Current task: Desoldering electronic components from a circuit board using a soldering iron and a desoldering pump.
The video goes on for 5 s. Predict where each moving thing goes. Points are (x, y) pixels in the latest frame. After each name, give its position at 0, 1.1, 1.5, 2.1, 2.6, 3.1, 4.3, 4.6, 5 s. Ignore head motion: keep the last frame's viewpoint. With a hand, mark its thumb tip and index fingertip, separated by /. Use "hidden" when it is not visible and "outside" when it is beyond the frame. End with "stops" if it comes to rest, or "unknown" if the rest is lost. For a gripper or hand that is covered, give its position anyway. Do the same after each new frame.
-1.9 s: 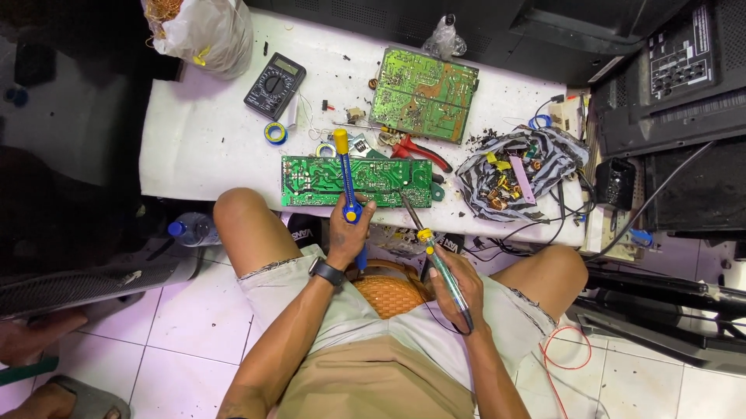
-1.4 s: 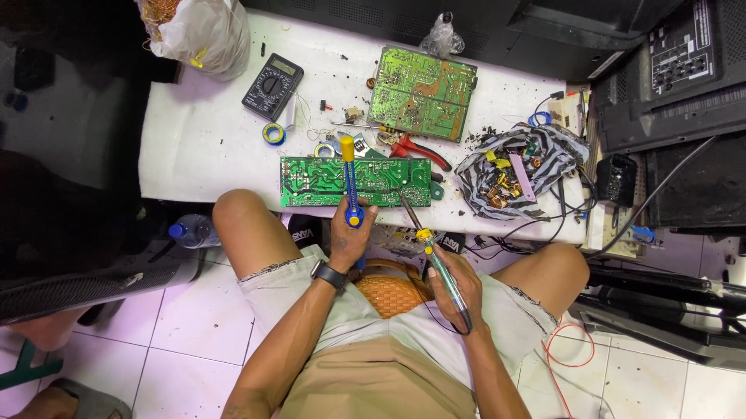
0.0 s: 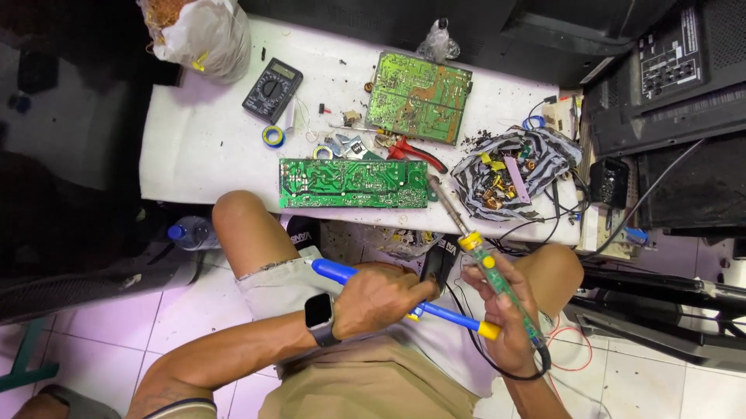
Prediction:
blue and yellow desoldering pump: (406, 300) (418, 279) (344, 160) (342, 158) (347, 161) (347, 162) (343, 160) (343, 157) (361, 144)
soldering iron: (486, 263) (536, 243) (435, 257) (423, 256) stops
left hand: (414, 289)/(423, 290) (413, 287)/(418, 271) (365, 177)/(355, 143) (361, 173)/(349, 141) (369, 179)/(355, 147) (369, 178)/(356, 147) (366, 175)/(353, 145) (364, 172)/(352, 143) (378, 162)/(369, 130)
right hand: (499, 297)/(494, 259) (547, 282)/(545, 248) (437, 272)/(440, 248) (422, 269)/(426, 249) stops

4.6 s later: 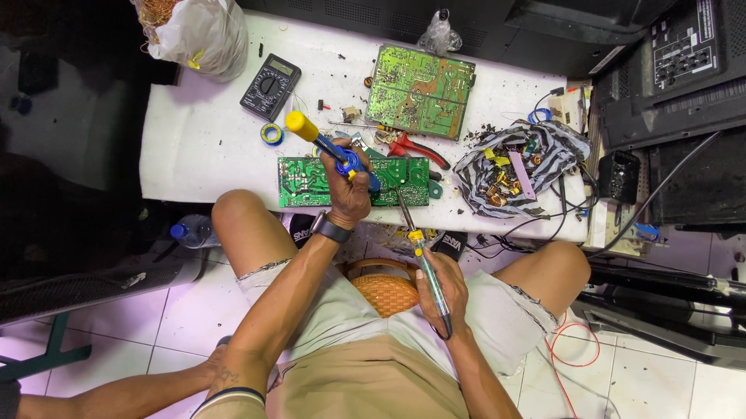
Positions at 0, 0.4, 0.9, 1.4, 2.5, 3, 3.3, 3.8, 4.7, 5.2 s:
blue and yellow desoldering pump: (342, 157) (360, 144) (371, 141) (395, 189) (393, 299) (401, 315) (411, 304) (423, 266) (353, 122) (359, 154)
soldering iron: (423, 258) (423, 259) (424, 259) (436, 265) (473, 287) (480, 291) (471, 269) (531, 254) (494, 282) (467, 283)
left hand: (363, 173)/(351, 142) (377, 162)/(368, 129) (388, 158)/(379, 127) (415, 205)/(403, 168) (391, 290)/(393, 288) (427, 314)/(427, 317) (449, 299)/(461, 296) (425, 261)/(429, 260) (367, 132)/(357, 120) (369, 172)/(364, 154)
right hand: (420, 273)/(425, 251) (421, 272)/(425, 253) (422, 273)/(426, 253) (434, 278)/(439, 257) (495, 317)/(480, 280) (500, 330)/(483, 303) (493, 311)/(475, 277) (530, 288)/(526, 265) (490, 312)/(493, 292) (464, 307)/(462, 287)

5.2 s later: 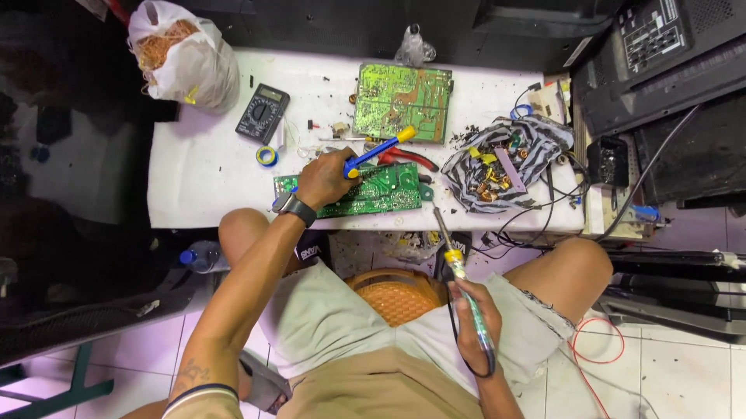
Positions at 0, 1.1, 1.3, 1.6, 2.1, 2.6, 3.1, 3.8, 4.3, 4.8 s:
blue and yellow desoldering pump: (347, 165) (343, 166) (349, 165) (350, 167) (354, 174) (356, 188) stops
soldering iron: (460, 277) (434, 247) (433, 245) (435, 246) (435, 248) (432, 254) (425, 259) (424, 257) (421, 262) (419, 262)
left hand: (359, 181)/(353, 165) (356, 180)/(355, 158) (358, 179)/(359, 158) (357, 182)/(360, 160) (360, 185)/(368, 164) (364, 199)/(372, 187) (368, 200)/(374, 189) stops
right hand: (460, 301)/(457, 282) (437, 260)/(435, 239) (437, 259)/(435, 238) (437, 257)/(436, 237) (437, 261)/(436, 241) (434, 267)/(432, 248) (427, 270)/(424, 253) (427, 270)/(423, 252) (420, 277)/(416, 261) (418, 279)/(413, 263)

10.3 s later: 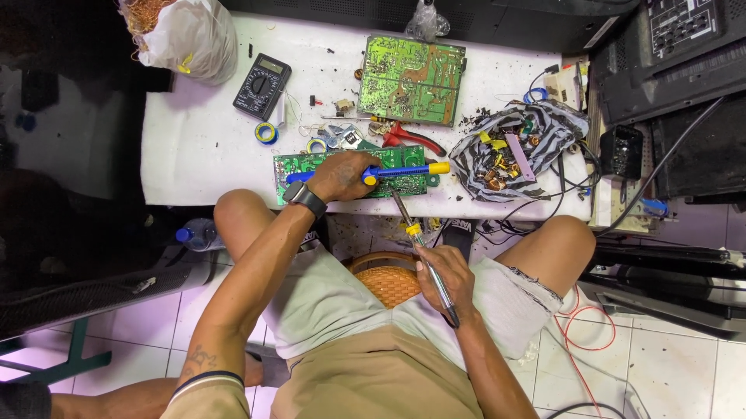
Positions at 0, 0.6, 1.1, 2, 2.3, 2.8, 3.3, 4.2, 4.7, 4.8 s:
blue and yellow desoldering pump: (365, 173) (369, 175) (372, 175) (338, 146) (332, 184) (347, 203) stops
left hand: (373, 184)/(381, 172) (376, 185)/(383, 174) (377, 187)/(385, 176) (361, 158)/(355, 149) (360, 185)/(356, 182) (365, 203)/(351, 200) stops

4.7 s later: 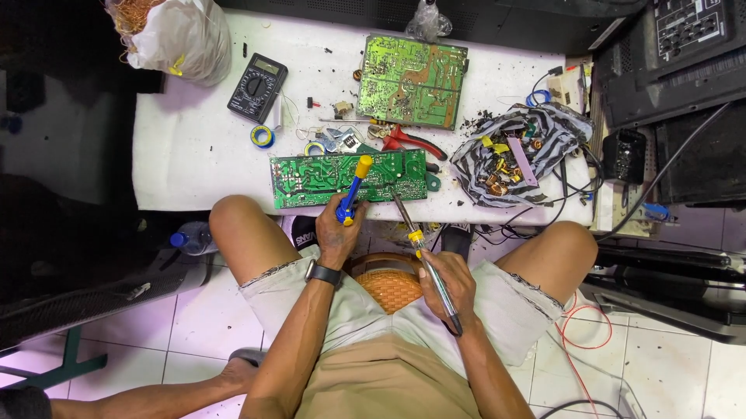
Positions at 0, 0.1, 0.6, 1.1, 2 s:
blue and yellow desoldering pump: (347, 206) (348, 206) (347, 208) (401, 289) (398, 280)
soldering iron: (424, 258) (423, 259) (429, 260) (503, 262) (521, 277)
left hand: (365, 206)/(352, 201) (365, 206)/(352, 201) (364, 209)/(351, 201) (402, 299)/(417, 273) (410, 324)/(407, 274)
right hand: (423, 271)/(421, 254) (423, 271)/(421, 254) (430, 271)/(427, 255) (508, 286)/(509, 254) (524, 299)/(527, 270)

